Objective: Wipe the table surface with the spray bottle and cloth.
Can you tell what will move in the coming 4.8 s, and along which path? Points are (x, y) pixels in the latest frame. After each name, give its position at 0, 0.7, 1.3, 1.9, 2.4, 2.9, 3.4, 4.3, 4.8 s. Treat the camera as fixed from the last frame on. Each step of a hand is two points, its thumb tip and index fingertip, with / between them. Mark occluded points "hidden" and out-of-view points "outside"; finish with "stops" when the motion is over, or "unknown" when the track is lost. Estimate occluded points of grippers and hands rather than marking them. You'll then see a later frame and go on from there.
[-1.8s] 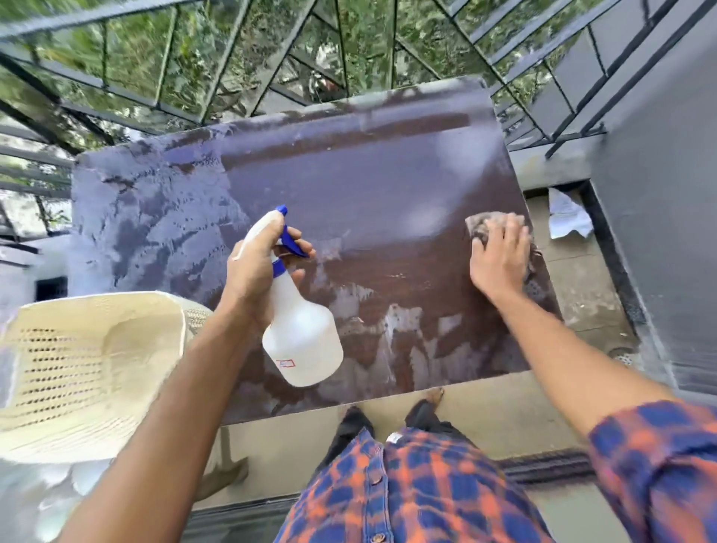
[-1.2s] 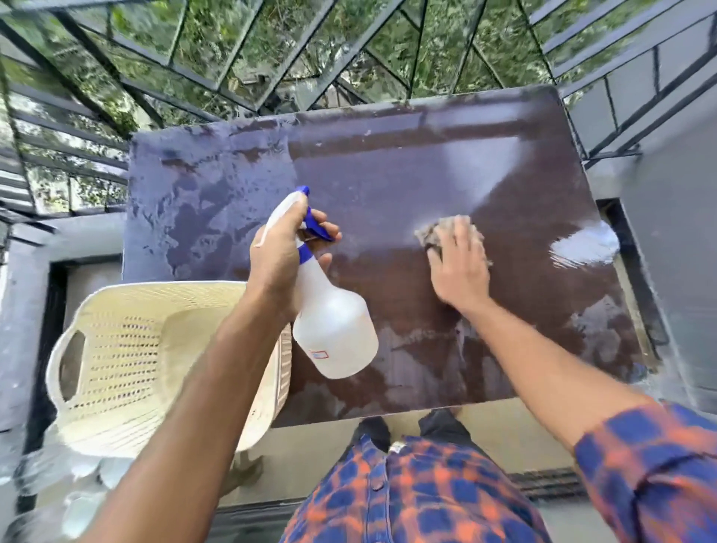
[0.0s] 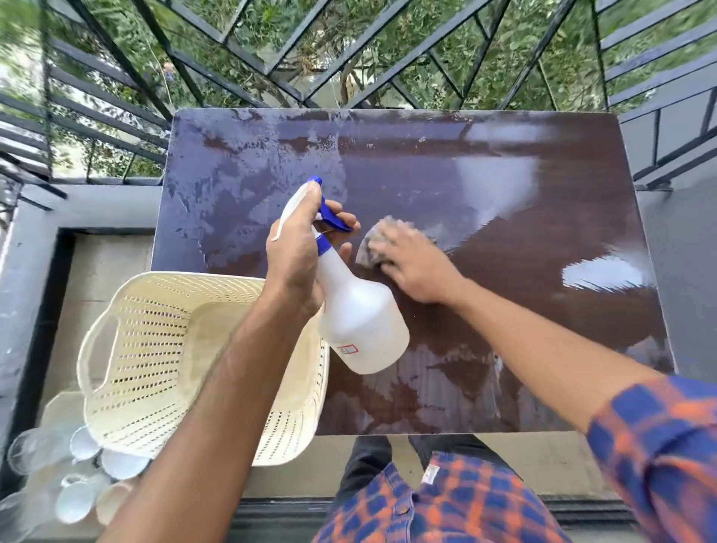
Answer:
white spray bottle with blue trigger: (351, 300) (375, 242) (370, 240) (404, 337) (378, 499) outside outside (460, 491) (537, 474)
grey-brown checked cloth: (380, 243) (418, 131) (366, 119) (388, 283) (384, 388) (363, 354) (426, 312) (490, 391) (520, 385)
left hand: (316, 185)/(337, 208) (345, 142)/(363, 160) (333, 142)/(354, 159) (365, 220)/(395, 239) (334, 375)/(362, 386) (337, 421)/(368, 436) (356, 421)/(383, 439) (449, 370)/(476, 392) (535, 358)/(554, 379)
right hand: (384, 268)/(375, 247) (423, 147)/(420, 127) (378, 133)/(370, 117) (398, 314)/(378, 299) (377, 438)/(358, 412) (355, 393)/(341, 370) (423, 334)/(421, 309) (489, 422)/(482, 389) (512, 411)/(506, 383)

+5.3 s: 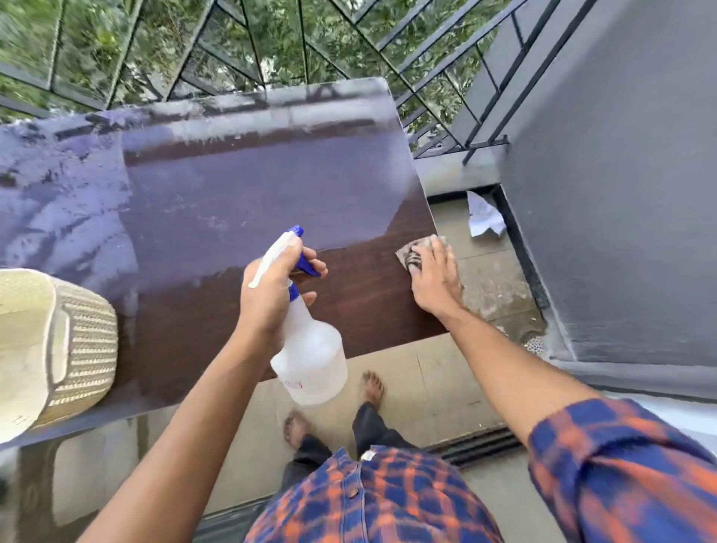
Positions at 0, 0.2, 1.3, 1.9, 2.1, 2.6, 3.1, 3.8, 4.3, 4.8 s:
white spray bottle with blue trigger: (304, 338) (320, 329) (289, 287) (226, 266) (209, 268) (223, 300) (205, 309) (169, 361) (143, 362) (99, 326)
grey-brown checked cloth: (418, 255) (426, 292) (415, 205) (259, 117) (156, 142) (232, 239) (220, 143) (234, 222) (237, 330) (265, 358)
left hand: (296, 242)/(315, 259) (329, 227)/(343, 242) (271, 149)/(284, 164) (143, 124)/(159, 133) (100, 127)/(120, 134) (102, 154)/(128, 169) (88, 177)/(113, 187) (50, 251)/(85, 260) outside/(11, 275) outside
right hand: (416, 272)/(420, 254) (431, 307)/(430, 284) (402, 201)/(410, 176) (235, 116)/(236, 95) (150, 140)/(140, 124) (195, 239)/(186, 224) (200, 151)/(193, 122) (232, 240)/(221, 221) (220, 383)/(202, 367) (195, 401)/(187, 375)

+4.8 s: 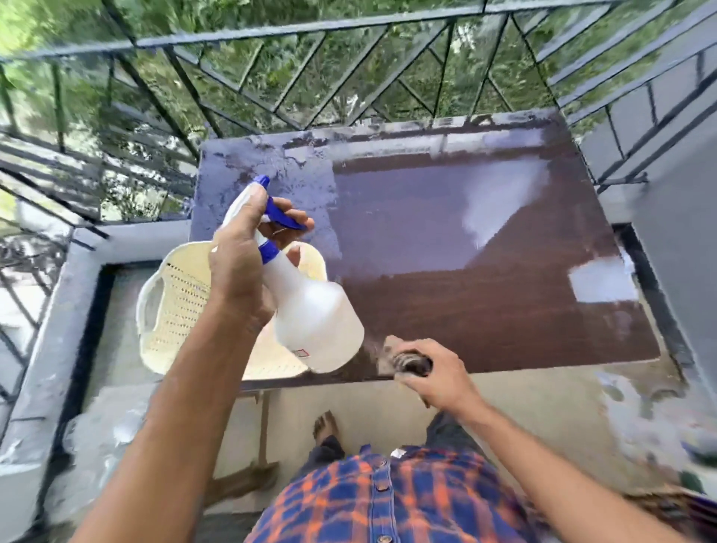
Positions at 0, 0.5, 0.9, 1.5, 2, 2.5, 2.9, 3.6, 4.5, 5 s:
white spray bottle with blue trigger: (304, 301) (228, 295) (252, 313) (507, 306) (507, 306) (507, 306) (507, 306) (532, 302) (388, 249) (172, 373)
grey-brown checked cloth: (404, 359) (327, 298) (317, 320) (579, 306) (579, 306) (579, 306) (579, 306) (574, 295) (485, 233) (355, 336)
cream perforated plastic basket: (213, 311) (213, 311) (213, 311) (213, 311) (311, 271) (573, 289) (564, 296) stops
left hand: (261, 189)/(288, 207) (144, 218)/(164, 226) (215, 292)/(192, 266) (158, 308)/(150, 277) (224, 276)/(221, 284) (499, 296)/(493, 301) (525, 301)/(501, 262) (625, 278)/(585, 265) (368, 134)/(405, 142) (111, 294)/(138, 302)
right hand: (400, 377)/(394, 353) (247, 280)/(266, 277) (264, 312)/(278, 302) (311, 307)/(337, 285) (407, 259)/(412, 270) (691, 273)/(690, 290) (700, 280)/(712, 261) (580, 292)/(580, 282) (485, 234)/(480, 210) (333, 360)/(344, 329)

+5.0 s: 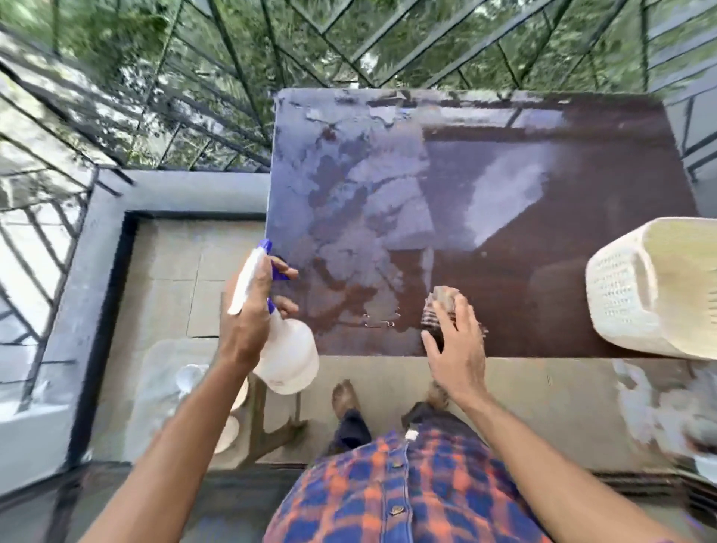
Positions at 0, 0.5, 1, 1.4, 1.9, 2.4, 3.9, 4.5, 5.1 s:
white spray bottle with blue trigger: (281, 338) (245, 388) (257, 372) (230, 387) (216, 388) (216, 364) (269, 314) (306, 294) (292, 287)
grey-brown checked cloth: (445, 313) (278, 331) (445, 342) (269, 344) (273, 250) (283, 320) (370, 253) (398, 294) (395, 218)
left hand: (262, 254)/(290, 265) (196, 318)/(226, 329) (213, 298)/(241, 312) (173, 315)/(203, 325) (149, 316)/(183, 326) (157, 287)/(183, 298) (243, 223)/(266, 235) (298, 196)/(320, 213) (278, 191)/(301, 204)
right hand: (427, 335)/(438, 305) (273, 367)/(259, 345) (441, 365)/(431, 342) (283, 361)/(263, 359) (282, 263)/(273, 249) (282, 340)/(277, 326) (374, 265)/(368, 251) (403, 314)/(391, 299) (389, 237)/(386, 224)

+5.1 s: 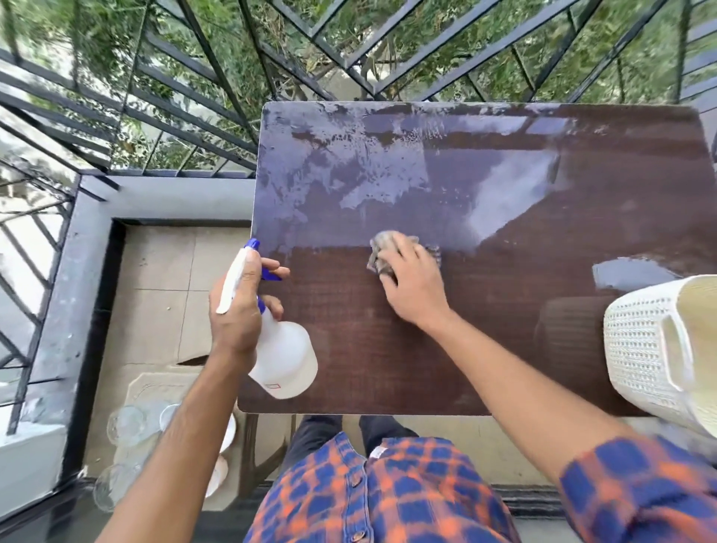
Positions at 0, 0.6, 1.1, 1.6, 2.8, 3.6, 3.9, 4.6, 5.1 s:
white spray bottle with blue trigger: (276, 340) (174, 328) (160, 319) (161, 305) (226, 238) (237, 218) (236, 207) (215, 195) (201, 207)
grey-brown checked cloth: (392, 253) (353, 189) (309, 261) (277, 237) (392, 147) (400, 112) (271, 148) (268, 100) (271, 150)
left hand: (251, 252)/(278, 268) (143, 238)/(174, 253) (137, 234)/(165, 247) (142, 220)/(165, 234) (210, 158)/(233, 177) (215, 138)/(237, 157) (213, 126)/(236, 147) (191, 116)/(216, 136) (176, 127)/(203, 146)
right hand: (385, 278)/(382, 261) (336, 210)/(349, 188) (316, 281)/(309, 264) (273, 259)/(274, 241) (376, 158)/(391, 145) (383, 125)/(398, 113) (275, 171)/(271, 158) (260, 117)/(261, 90) (276, 168)/(276, 154)

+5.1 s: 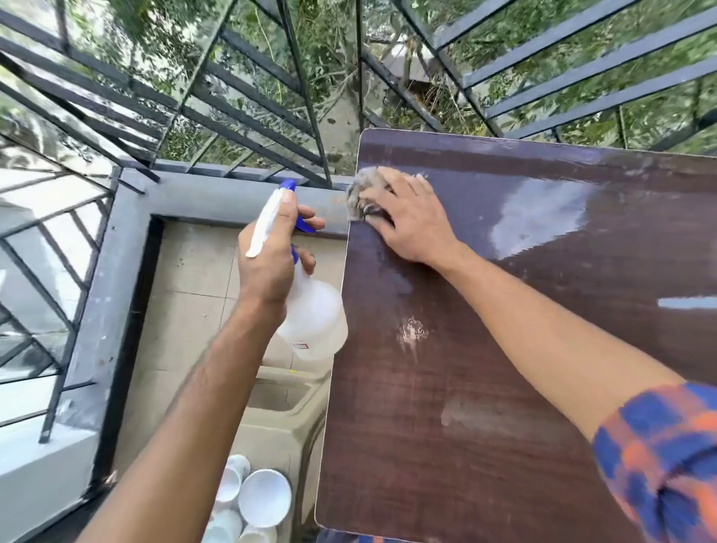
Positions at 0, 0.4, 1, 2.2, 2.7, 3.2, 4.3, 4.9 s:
white spray bottle with blue trigger: (306, 299) (292, 327) (293, 344) (287, 500) outside outside outside (282, 316)
grey-brown checked cloth: (369, 194) (370, 185) (432, 159) (519, 368) (352, 423) (595, 512) (351, 315) (368, 139)
left hand: (285, 192)/(313, 214) (269, 219)/(296, 239) (281, 232)/(307, 256) (280, 375)/(311, 392) (325, 477)/(367, 512) outside (270, 448)/(298, 457) (285, 205)/(306, 227)
right hand: (374, 217)/(371, 196) (367, 214)/(365, 194) (418, 182)/(427, 156) (505, 395)/(516, 368) (337, 485)/(334, 441) (583, 541)/(578, 505) (354, 342)/(347, 318) (361, 159)/(365, 138)

